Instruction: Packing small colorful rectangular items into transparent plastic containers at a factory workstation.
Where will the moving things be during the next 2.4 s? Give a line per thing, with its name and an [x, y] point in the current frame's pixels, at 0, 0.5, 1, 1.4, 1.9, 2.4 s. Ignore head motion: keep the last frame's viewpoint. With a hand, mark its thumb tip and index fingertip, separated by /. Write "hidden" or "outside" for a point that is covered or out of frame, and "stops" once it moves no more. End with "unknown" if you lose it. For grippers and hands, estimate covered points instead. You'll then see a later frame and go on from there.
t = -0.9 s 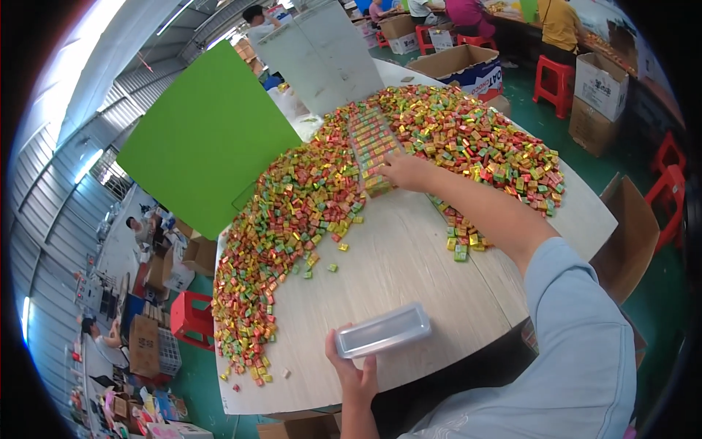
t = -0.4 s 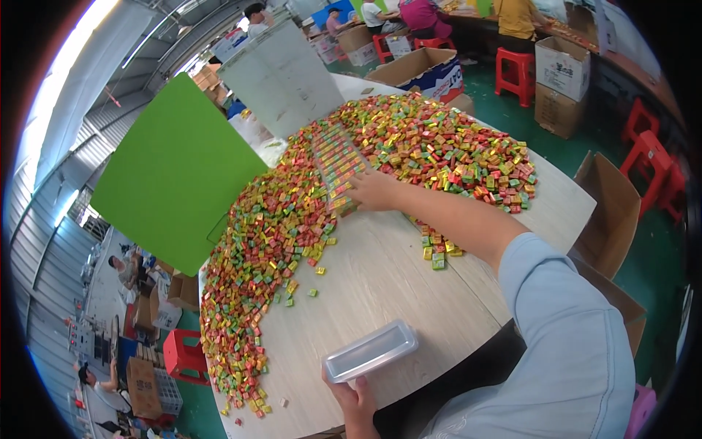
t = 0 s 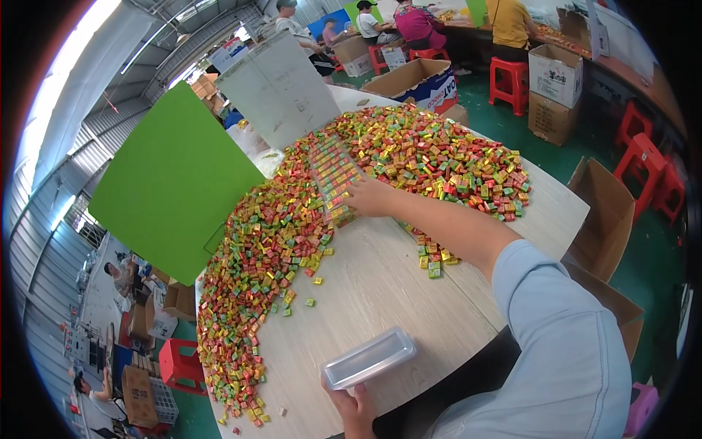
empty clear plastic container: [369, 359] [369, 356] [378, 351] [382, 350] [374, 357] [363, 317]
left hand: [358, 381]/[326, 366] [358, 380]/[327, 365] [365, 375]/[333, 361] [367, 376]/[336, 360] [375, 382]/[336, 368] [360, 349]/[339, 324]
right hand: [353, 215]/[340, 202] [358, 212]/[351, 198] [366, 195]/[359, 184] [384, 218]/[380, 209] [374, 309]/[369, 304] [386, 284]/[369, 275]

